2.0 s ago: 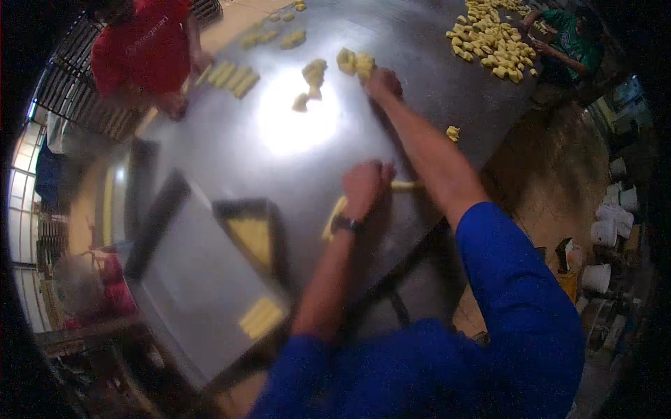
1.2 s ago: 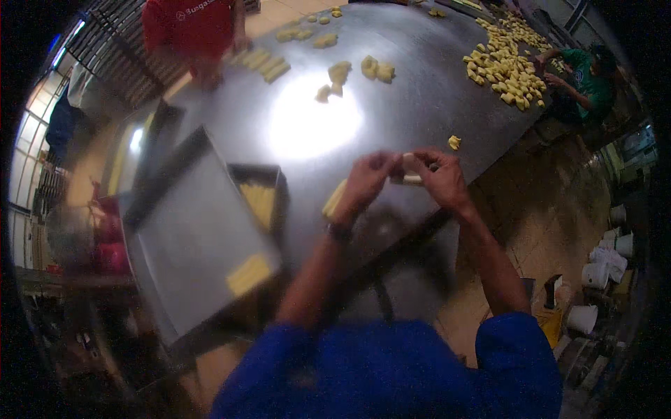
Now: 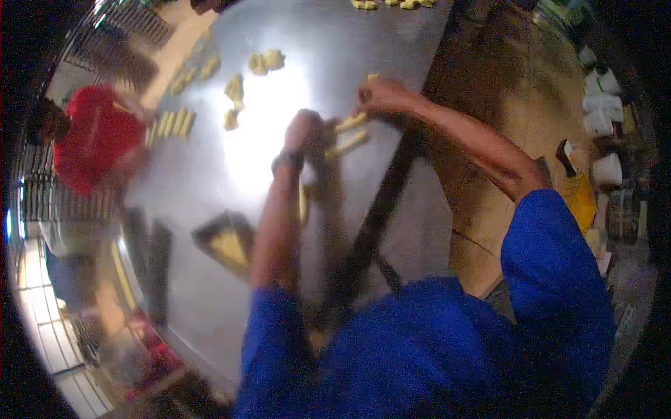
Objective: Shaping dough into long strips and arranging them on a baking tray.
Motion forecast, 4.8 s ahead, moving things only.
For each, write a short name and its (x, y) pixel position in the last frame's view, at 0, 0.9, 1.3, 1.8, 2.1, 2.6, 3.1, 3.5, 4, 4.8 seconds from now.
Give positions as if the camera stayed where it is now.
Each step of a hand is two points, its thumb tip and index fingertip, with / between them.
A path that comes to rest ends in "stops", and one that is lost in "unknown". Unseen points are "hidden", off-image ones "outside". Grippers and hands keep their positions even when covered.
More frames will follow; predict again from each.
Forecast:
yellow dough piece: (238, 105) (238, 105) (238, 105) (238, 105) (238, 105) (238, 105) (238, 105) (238, 105) (251, 148) (323, 144)
left hand: (336, 120)/(320, 133) (327, 122)/(310, 131) (327, 123)/(309, 134) (333, 149)/(311, 157) (324, 142)/(315, 140) (322, 142)/(323, 129) (342, 146)/(334, 141) (346, 199)/(325, 182) (303, 222)/(288, 213) (324, 148)/(321, 133)
right hand: (353, 117)/(367, 102) (342, 115)/(358, 103) (342, 113)/(358, 103) (352, 137)/(368, 124) (360, 126)/(369, 118) (362, 125)/(360, 119) (383, 135)/(363, 119) (258, 122)/(257, 113) (247, 148)/(255, 140) (334, 140)/(332, 134)

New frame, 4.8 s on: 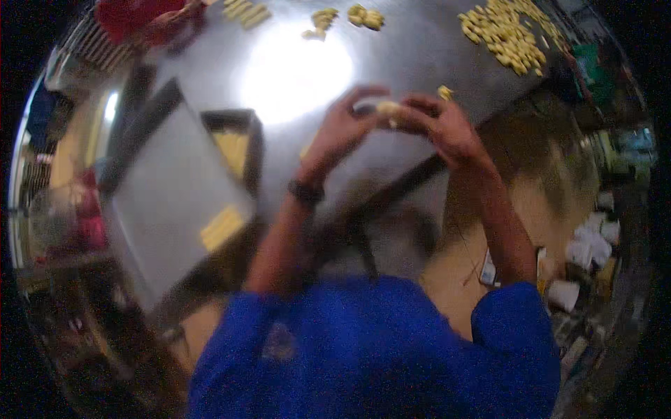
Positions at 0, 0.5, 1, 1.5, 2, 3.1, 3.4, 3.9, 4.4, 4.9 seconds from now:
yellow dough strip: (401, 122) (401, 122) (401, 122) (401, 122) (401, 122) (401, 122) (401, 122) (400, 124) (399, 122) (358, 99)
yellow dough piece: (401, 116) (401, 116) (401, 116) (401, 116) (401, 116) (401, 116) (401, 116) (401, 119) (399, 116) (352, 95)
yellow dough piece: (388, 108) (398, 106) (403, 107) (407, 105) (407, 105) (396, 97) (401, 97) (396, 113) (398, 110) (350, 89)
left hand: (387, 111)/(388, 99) (382, 99)/(370, 97) (383, 101)/(373, 94) (404, 97)/(375, 92) (391, 98)/(372, 92) (385, 87)/(364, 85) (377, 93)/(389, 80) (372, 118)/(376, 105) (381, 127)/(377, 112) (356, 221)/(350, 199)
right hand: (401, 111)/(395, 107) (400, 103)/(420, 101) (408, 105)/(423, 100) (411, 102)/(426, 98) (406, 101)/(423, 101) (409, 89)/(421, 97) (413, 102)/(415, 96) (412, 117)/(409, 110) (403, 122)/(405, 113) (356, 80)/(356, 73)

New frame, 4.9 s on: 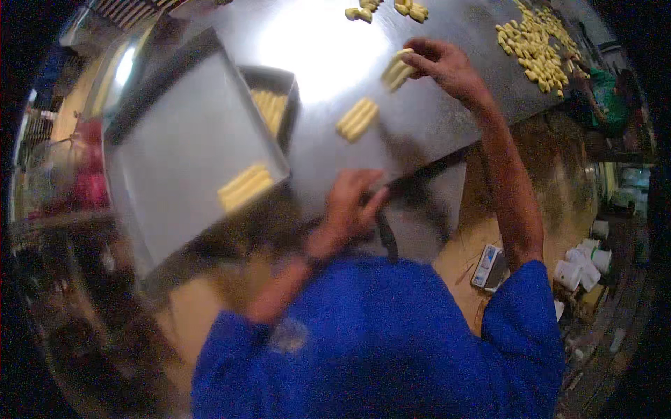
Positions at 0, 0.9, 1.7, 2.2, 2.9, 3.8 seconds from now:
yellow dough strip: (403, 75) (341, 95) stops
yellow dough piece: (397, 70) (336, 91) stops
yellow dough piece: (393, 65) (331, 86) stops
yellow dough piece: (366, 16) (372, 19) (405, 60) (439, 114) (437, 119) (436, 113)
left hand: (383, 193)/(380, 169) (345, 203)/(341, 190) (404, 99)/(406, 102) (435, 107)/(436, 104) (422, 110)/(408, 100) (430, 106)/(406, 93)
right hand: (404, 57)/(402, 52) (374, 16)/(385, 26) (426, 121)/(428, 105) (440, 117)/(434, 115) (447, 120)/(457, 117) (440, 108)/(452, 111)

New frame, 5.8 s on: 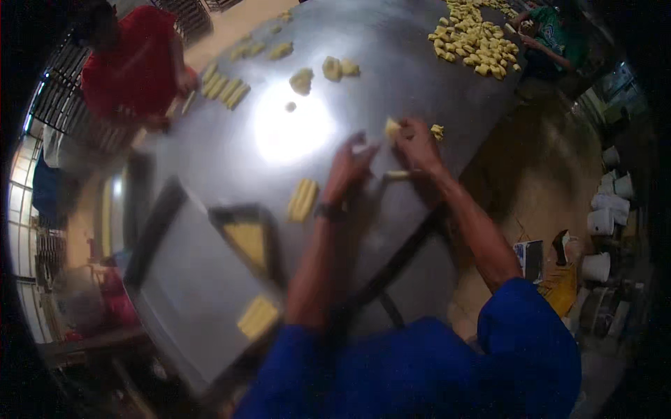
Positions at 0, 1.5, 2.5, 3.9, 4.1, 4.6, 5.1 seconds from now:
yellow dough piece: (397, 175) (397, 175) (397, 175) (397, 175) (397, 175) (397, 175) (416, 169)
yellow dough piece: (392, 129) (394, 162) (397, 149) (411, 149) (420, 149) (424, 150) (420, 164)
left hand: (378, 145)/(362, 135) (375, 148)/(366, 143) (380, 146)/(360, 146) (397, 153)/(369, 153) (400, 166)/(371, 164) (397, 151)/(403, 137) (398, 172)/(396, 155)
right hand: (389, 134)/(393, 129) (397, 154)/(411, 144) (400, 144)/(413, 137) (419, 145)/(432, 147) (422, 164)/(434, 157) (430, 149)/(432, 147) (430, 169)/(427, 161)

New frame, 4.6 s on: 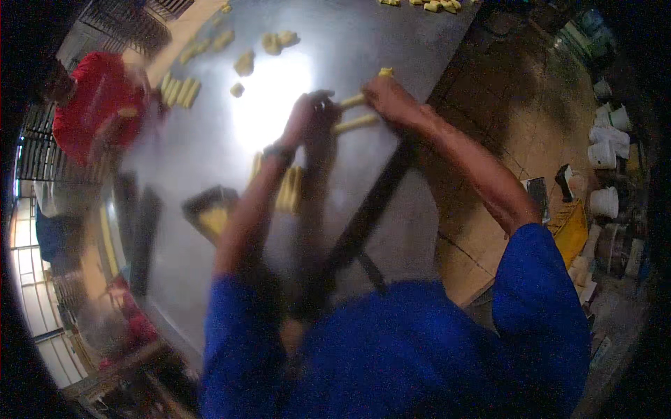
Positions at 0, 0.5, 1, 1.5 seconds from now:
yellow dough piece: (354, 124) (348, 125) (330, 129) (330, 129)
yellow dough piece: (352, 102) (347, 117) (329, 122) (329, 122)
left hand: (330, 111)/(334, 93) (332, 132)/(328, 115) (307, 127)/(294, 109) (289, 112)/(280, 105)
right hand: (366, 98)/(369, 96) (368, 120)/(364, 113) (321, 73)/(325, 63) (281, 49)/(282, 42)

